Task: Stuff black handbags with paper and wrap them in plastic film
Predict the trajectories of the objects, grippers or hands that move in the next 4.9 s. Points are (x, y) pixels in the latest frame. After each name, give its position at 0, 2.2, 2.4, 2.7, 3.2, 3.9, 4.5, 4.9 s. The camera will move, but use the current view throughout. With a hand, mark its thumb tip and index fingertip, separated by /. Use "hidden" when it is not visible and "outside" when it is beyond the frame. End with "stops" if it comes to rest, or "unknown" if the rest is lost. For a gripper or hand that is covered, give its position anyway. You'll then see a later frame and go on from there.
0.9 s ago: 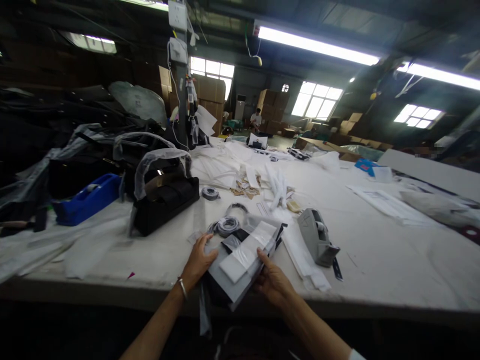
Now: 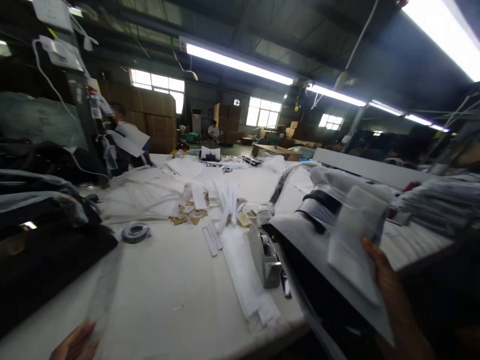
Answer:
black handbag wrapped in foam with coiled strap: (337, 255) hidden hidden (244, 267) stops
black handbag with gold clasp: (49, 268) (93, 277) (133, 293) (167, 284) (183, 292) (170, 306) (172, 304) (175, 309)

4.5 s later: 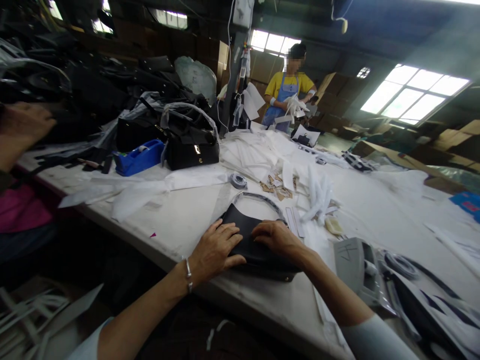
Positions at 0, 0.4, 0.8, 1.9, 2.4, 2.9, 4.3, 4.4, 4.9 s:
black handbag with gold clasp: (255, 245) (259, 253) (265, 253) (265, 255) (255, 249) (250, 246) (250, 244) (251, 246) (250, 250)
left hand: (243, 259)/(244, 239) (245, 262)/(242, 243) (247, 251)/(239, 248) (244, 259)/(251, 246) (244, 252)/(246, 243) (233, 271)/(229, 251) (249, 260)/(250, 256) (249, 259)/(250, 261) (247, 276)/(255, 257)
right hand: (258, 237)/(250, 237) (256, 240)/(254, 245) (255, 232)/(251, 237) (259, 214)/(261, 217) (259, 266)/(256, 236) (265, 272)/(261, 253) (262, 266)/(261, 255) (266, 266)/(260, 260) (252, 269)/(250, 255)

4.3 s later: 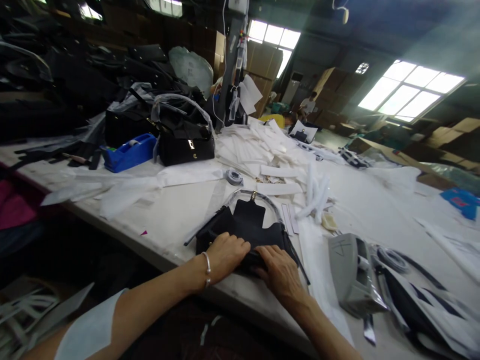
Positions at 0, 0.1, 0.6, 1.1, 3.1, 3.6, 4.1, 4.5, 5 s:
white foam sheet: hidden hidden hidden hidden (238, 148) (238, 149) (245, 190) (258, 209) (246, 205)
left hand: (243, 257)/(244, 253) (243, 257)/(244, 258) (241, 273)/(249, 254) (239, 250)/(231, 254) unknown
right hand: (256, 263)/(256, 252) (261, 262)/(254, 257) (245, 266)/(244, 252) (246, 245)/(250, 248) (237, 161)/(236, 157) (246, 150)/(248, 154) (272, 210)/(272, 213) (280, 233)/(276, 210) (267, 222)/(258, 214)

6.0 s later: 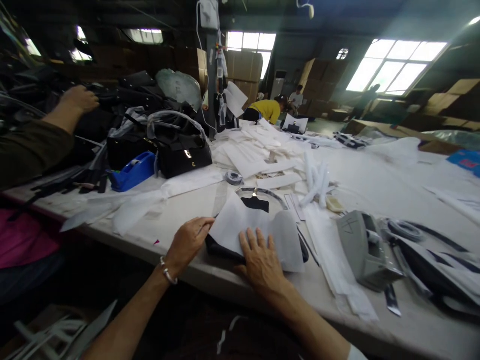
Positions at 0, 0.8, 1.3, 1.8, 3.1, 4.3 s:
left hand: (211, 224)/(218, 222) (233, 248)/(238, 249) (230, 251)/(241, 254) (254, 239)/(252, 239) (253, 248)/(253, 242) (255, 250)/(253, 247)
right hand: (238, 263)/(240, 233) (254, 255)/(251, 232) (255, 270)/(253, 234) (255, 277)/(254, 235) (255, 241)/(252, 243) (259, 240)/(257, 242)

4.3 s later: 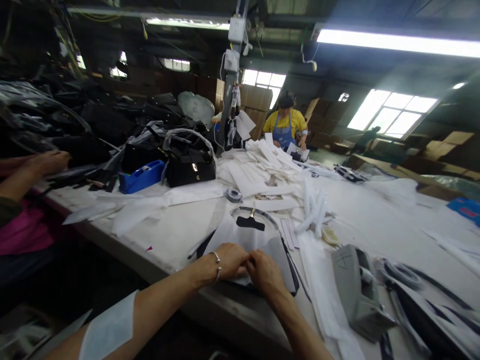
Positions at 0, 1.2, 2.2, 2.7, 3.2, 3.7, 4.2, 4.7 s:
black handbag with gold clasp: (247, 255) (247, 255) (247, 255) (247, 255) (246, 258) (245, 261) (243, 265) (245, 266)
white foam sheet: (247, 244) (246, 254) (250, 259) (242, 259) (239, 260) (236, 262) (234, 263) (236, 256)
left hand: (246, 270)/(243, 267) (243, 248)/(243, 241) (251, 248)/(240, 235) (252, 250)/(239, 235) (252, 250)/(239, 235) (230, 237)/(234, 228) stops
right hand: (251, 261)/(248, 263) (247, 244)/(248, 236) (250, 239)/(256, 243) (254, 233)/(263, 224) (259, 234)/(265, 220) (262, 254)/(249, 241) (252, 258)/(241, 252) (250, 262)/(245, 253)

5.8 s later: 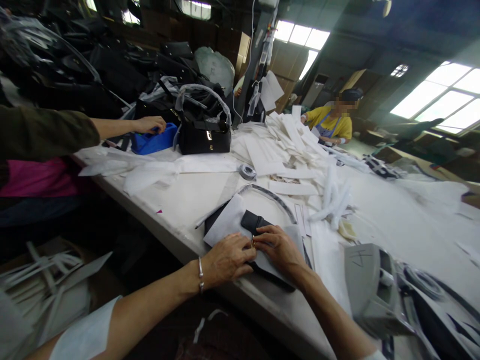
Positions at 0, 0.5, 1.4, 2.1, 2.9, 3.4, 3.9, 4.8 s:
black handbag with gold clasp: (251, 243) (249, 244) (249, 240) (256, 229) (255, 233) (255, 233) (255, 233) (260, 229)
white foam sheet: (247, 236) (247, 236) (247, 236) (247, 236) (247, 236) (247, 236) (247, 236) (258, 230)
rolled white foam strip: hidden hidden hidden hidden hidden (336, 196) (319, 213) (272, 258)
left hand: (251, 270)/(254, 259) (249, 268)/(257, 257) (243, 260)/(259, 251) (253, 242)/(269, 233) (248, 248)/(265, 246) (254, 249)/(265, 244) (245, 245)/(265, 245) (253, 256)/(272, 243)
right hand: (256, 242)/(251, 241) (254, 240)/(249, 245) (252, 241)/(252, 240) (277, 248)/(265, 232) (280, 246)/(277, 230) (318, 203)/(333, 208) unknown

